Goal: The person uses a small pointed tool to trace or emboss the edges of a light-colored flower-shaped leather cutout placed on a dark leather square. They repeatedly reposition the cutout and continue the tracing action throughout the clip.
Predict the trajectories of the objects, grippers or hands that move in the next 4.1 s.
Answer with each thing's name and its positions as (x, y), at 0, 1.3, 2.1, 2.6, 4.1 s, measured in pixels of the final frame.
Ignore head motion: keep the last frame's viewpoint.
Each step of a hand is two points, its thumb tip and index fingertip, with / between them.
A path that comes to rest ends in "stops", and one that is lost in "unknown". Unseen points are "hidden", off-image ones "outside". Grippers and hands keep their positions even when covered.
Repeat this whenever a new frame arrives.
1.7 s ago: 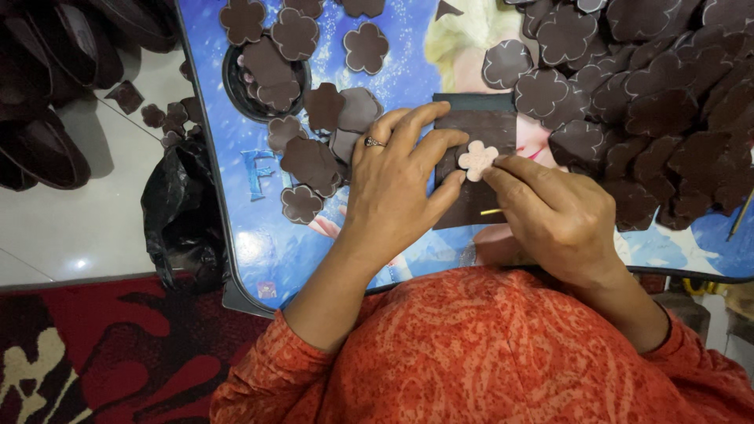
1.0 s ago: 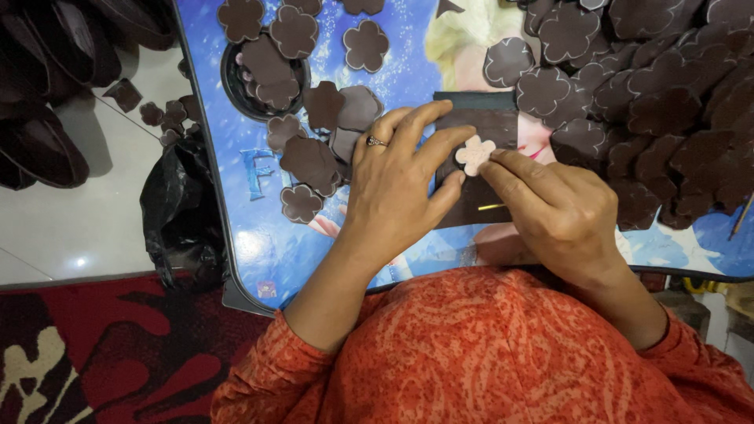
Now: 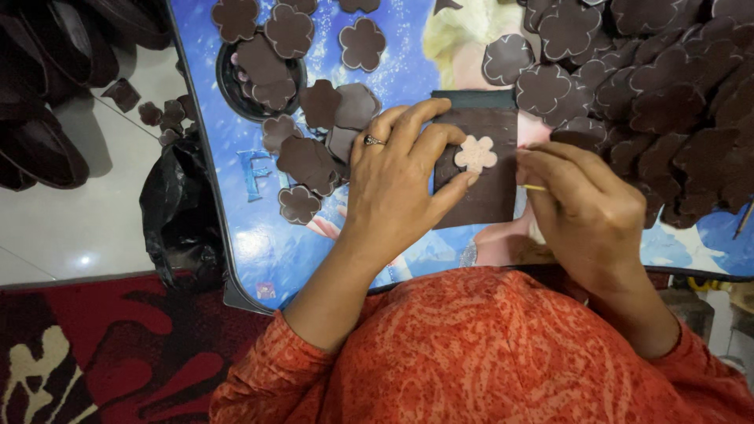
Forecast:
thin yellow tracing tool: (534, 187) (518, 167) (529, 165) (527, 166) (556, 168)
left hand: (470, 179)/(457, 146) (459, 171)/(455, 136) (460, 172)/(459, 141) (460, 170)/(460, 138) (465, 162)/(468, 126)
right hand: (529, 171)/(528, 154) (496, 167)/(499, 137) (499, 170)/(508, 143) (498, 166)/(507, 143) (528, 163)/(531, 146)

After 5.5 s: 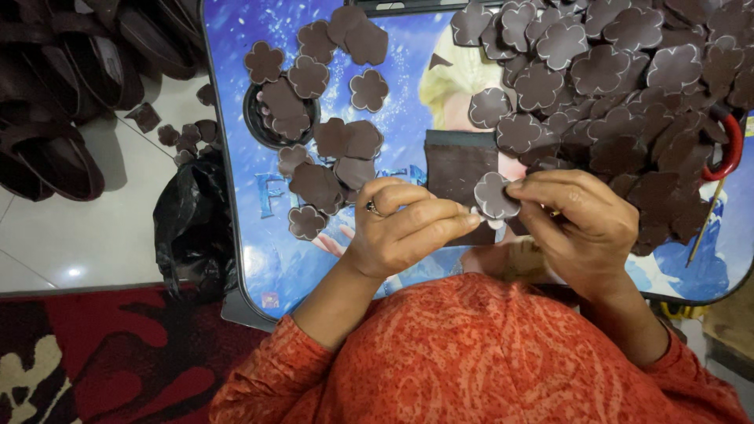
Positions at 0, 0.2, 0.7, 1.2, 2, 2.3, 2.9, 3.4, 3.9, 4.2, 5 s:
pale flower-shaped template: (491, 220) hidden hidden hidden hidden (485, 195) (478, 190) (480, 188) (502, 183) (487, 186) (487, 188)
thin yellow tracing tool: hidden (541, 231) (525, 248) (519, 258) (528, 252) (528, 225) (528, 180) (510, 187) (536, 191) (516, 192) (517, 193)
small dark brown leather piece: (496, 196) (496, 197) (499, 198) (498, 200) (490, 197) (487, 197) (477, 189) (476, 188) (479, 187) (481, 187) hidden
left hand: (461, 226)/(475, 219) (465, 224)/(476, 220) (462, 219)/(480, 216) (463, 212)/(473, 212) (456, 215)/(476, 205) (472, 209)/(462, 194) (452, 190)/(451, 178) (466, 206)/(466, 170) (470, 208)/(464, 172) (472, 207)/(465, 172) (475, 191)/(470, 183)
right hand: (521, 197)/(520, 184) (524, 197)/(519, 187) (525, 201)/(519, 192) (512, 209)/(507, 201) (512, 215)/(505, 200) (507, 209)/(506, 181) (503, 194)/(508, 169) (489, 204)/(494, 166) (511, 202)/(522, 167) (499, 206)/(505, 170) (497, 207)/(504, 170)

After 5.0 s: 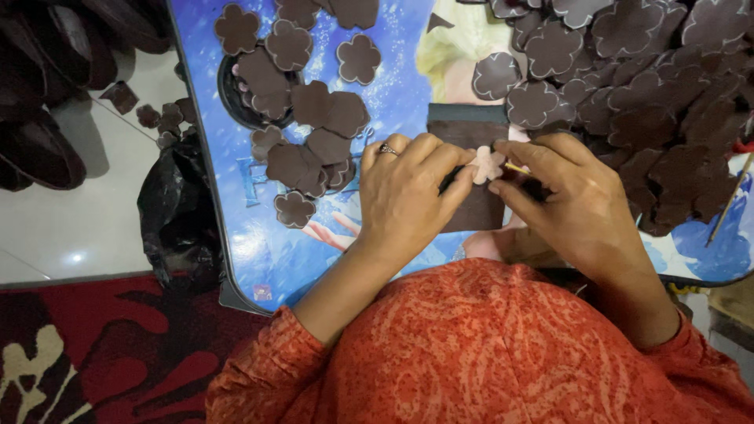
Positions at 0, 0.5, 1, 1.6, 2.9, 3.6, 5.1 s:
thin yellow tracing tool: (518, 170) (525, 174) (525, 179) hidden (547, 161) (557, 164) (542, 191)
left hand: (473, 169)/(467, 160) (473, 170)/(467, 159) (474, 172)/(469, 159) (461, 186)/(484, 159) (467, 198)/(478, 171) (465, 193)/(485, 158) (459, 178)/(484, 151)
right hand: (497, 185)/(505, 144) (506, 183)/(512, 147) (505, 183)/(509, 152) (572, 155)/(555, 146) (517, 150)/(518, 159) (538, 154)/(535, 159) (520, 183)/(517, 184)

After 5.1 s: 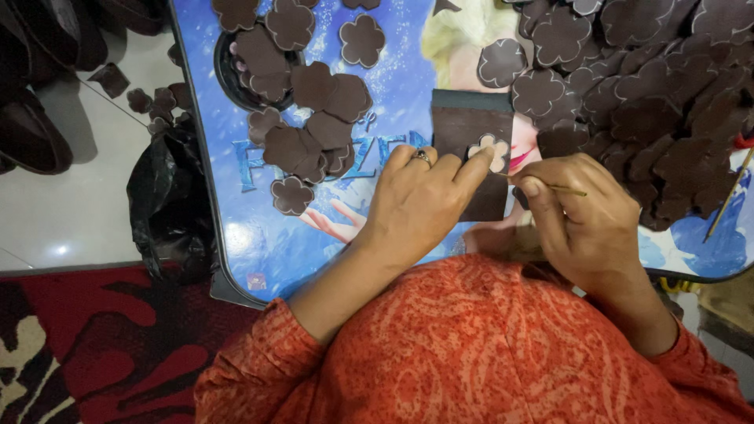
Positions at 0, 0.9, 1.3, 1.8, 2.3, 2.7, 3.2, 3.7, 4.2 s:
thin yellow tracing tool: (548, 185) (533, 173) (521, 178) (517, 187) (522, 196) (533, 194) (539, 189) (529, 196) (628, 214)
left hand: (462, 171)/(489, 143) (469, 152)/(485, 139) (470, 150)/(484, 135) (475, 152)/(484, 139) (471, 150)/(486, 137) (471, 151)/(489, 137) (472, 154)/(486, 141) (473, 151)/(487, 133) (488, 164)/(501, 122)
right hand: (526, 177)/(522, 178) (520, 162)/(504, 167) (508, 166)/(495, 168) (501, 175)/(500, 177) (504, 182)/(499, 183) (521, 180)/(518, 185) (527, 178)/(521, 179) (514, 184)/(511, 191) (615, 196)/(589, 202)

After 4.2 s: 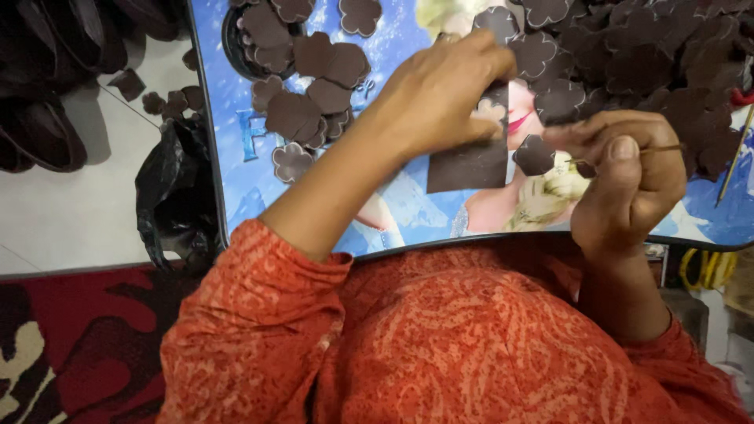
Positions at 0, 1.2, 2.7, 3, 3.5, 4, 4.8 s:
pale flower-shaped template: (488, 115) hidden hidden (415, 57) stops
thin yellow tracing tool: (636, 152) (518, 108) (540, 193) (543, 187) (540, 181) (536, 173) (528, 160)
small dark brown leather piece: hidden (480, 129) (515, 128) (512, 127) (508, 122) (504, 128) (491, 98)
left hand: (489, 125)/(499, 78) (455, 127)/(461, 103) (480, 134)/(492, 114) (482, 131)/(491, 111) (467, 143)/(491, 125) (472, 135)/(484, 124) (467, 107)/(475, 70)
right hand: (621, 135)/(594, 146) (479, 146)/(505, 112) (519, 149)/(518, 154) (516, 144)/(515, 149) (509, 140)/(516, 144) (519, 129)/(540, 102) (507, 123)/(531, 77)

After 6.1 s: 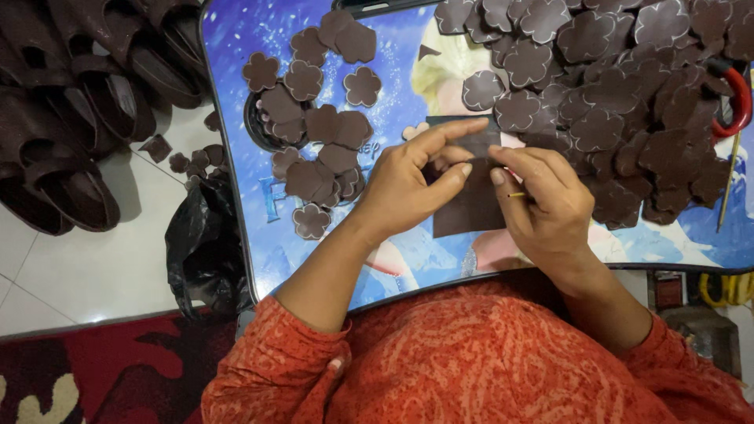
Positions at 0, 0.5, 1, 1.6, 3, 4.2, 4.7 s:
thin yellow tracing tool: (518, 194) (515, 195) (518, 193) (506, 193) (472, 193) (467, 188) (431, 130)
small dark brown leather piece: (479, 146) (480, 144) (476, 140) (424, 84) (128, 57) hidden hidden
left hand: (462, 173)/(477, 120) (462, 173)/(477, 117) (466, 162)/(472, 118) (408, 106)/(398, 76) (108, 92)/(92, 91) (325, 221)/(293, 184) (307, 198)/(307, 176)
right hand: (495, 169)/(497, 149) (490, 171)/(494, 162) (498, 170)/(499, 159) (483, 172)/(485, 161) (463, 173)/(463, 163) (456, 179)/(458, 161) (419, 142)/(419, 111)

